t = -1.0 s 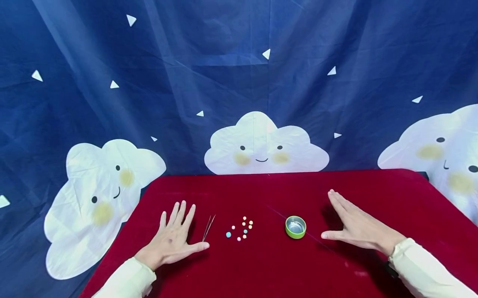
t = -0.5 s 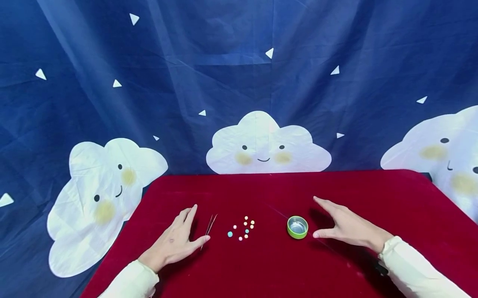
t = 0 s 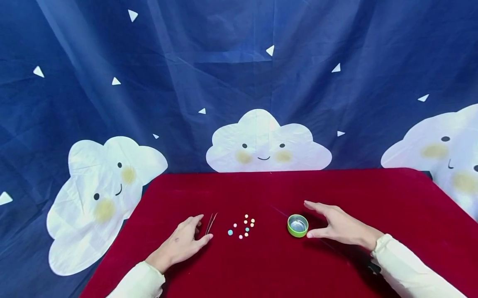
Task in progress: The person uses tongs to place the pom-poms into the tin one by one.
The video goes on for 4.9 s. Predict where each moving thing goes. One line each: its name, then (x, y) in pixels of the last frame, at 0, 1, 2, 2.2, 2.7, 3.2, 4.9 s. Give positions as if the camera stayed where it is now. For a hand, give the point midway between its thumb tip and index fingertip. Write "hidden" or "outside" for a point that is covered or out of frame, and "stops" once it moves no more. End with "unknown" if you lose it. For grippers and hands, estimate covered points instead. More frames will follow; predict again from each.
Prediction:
metal tweezers: (210, 226) (211, 224) (210, 219) (211, 216) (209, 216) (208, 226) (213, 227)
left hand: (205, 227) (207, 233) (201, 225) (202, 221) (198, 220) (200, 227) (205, 229)

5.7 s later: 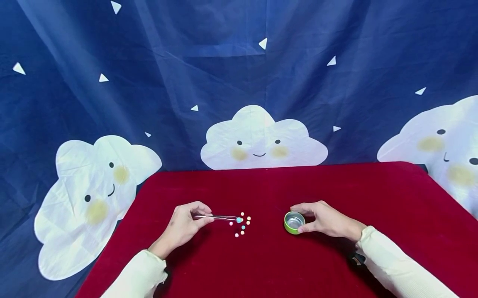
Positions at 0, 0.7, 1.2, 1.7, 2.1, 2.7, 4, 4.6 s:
metal tweezers: (219, 217) (239, 212) (251, 209) (260, 209) (267, 212) (269, 216) (247, 208) (229, 209)
large blue pom-pom: (239, 219) (259, 216) (272, 213) (281, 213) (288, 217) (292, 223) (299, 224) (299, 224)
left hand: (210, 218) (231, 213) (244, 209) (254, 209) (261, 212) (262, 216) (240, 208) (221, 211)

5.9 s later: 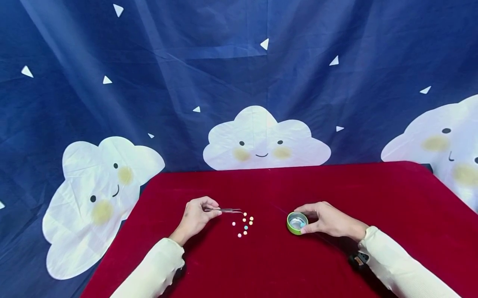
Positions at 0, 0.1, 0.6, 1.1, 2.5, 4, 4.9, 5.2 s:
metal tweezers: (226, 209) (226, 209) (227, 210) (227, 209) (251, 208) (271, 215) (260, 212) (252, 209)
pale yellow pom-pom: (245, 214) (245, 214) (245, 214) (245, 213) (271, 213) (292, 222) (299, 226) (299, 226)
left hand: (218, 211) (218, 211) (220, 211) (221, 210) (244, 209) (263, 215) (252, 212) (245, 210)

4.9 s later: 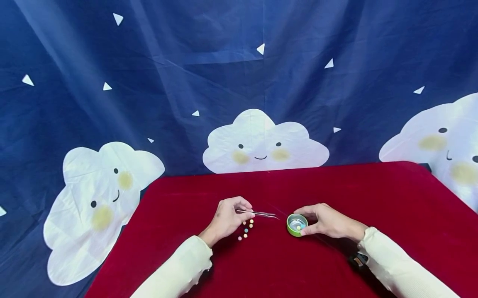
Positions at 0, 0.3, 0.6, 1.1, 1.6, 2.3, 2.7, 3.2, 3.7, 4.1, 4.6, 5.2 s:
metal tweezers: (259, 214) (252, 211) (244, 211) (233, 212) (221, 217) (214, 222) (214, 222) (216, 223) (217, 220) (221, 217) (233, 214) (250, 211)
pale pink pom-pom: (233, 226) (233, 226) (233, 226) (233, 226) (233, 226) (233, 226) (233, 226) (234, 226) (235, 223) (240, 219) (252, 218) (270, 216)
left hand: (252, 214) (244, 212) (237, 212) (224, 214) (214, 220) (205, 225) (205, 225) (208, 225) (209, 222) (213, 218) (225, 216) (242, 212)

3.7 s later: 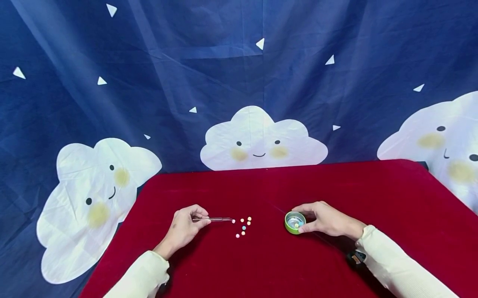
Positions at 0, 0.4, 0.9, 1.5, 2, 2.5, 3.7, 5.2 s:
metal tweezers: (215, 219) (219, 215) (231, 213) (248, 209) (261, 209) (268, 211) (250, 207) (222, 215)
pale pink pom-pom: (233, 221) (238, 217) (251, 216) (268, 215) (281, 214) (288, 217) (294, 226) (294, 226)
left hand: (207, 220) (210, 216) (223, 214) (240, 211) (253, 209) (260, 212) (243, 209) (215, 217)

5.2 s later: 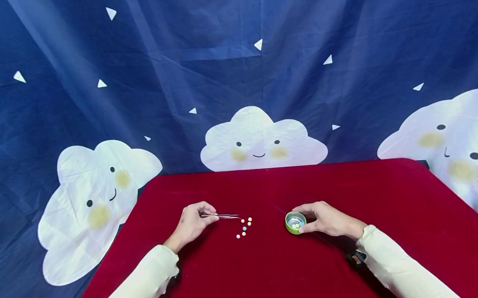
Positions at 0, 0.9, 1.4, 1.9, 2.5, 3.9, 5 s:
metal tweezers: (223, 216) (224, 216) (230, 212) (241, 209) (257, 209) (267, 216) (238, 216)
pale peach pom-pom: (243, 221) (243, 217) (249, 214) (262, 213) (278, 214) (291, 224) (292, 224)
left hand: (215, 218) (216, 217) (222, 213) (233, 210) (249, 209) (260, 217) (231, 216)

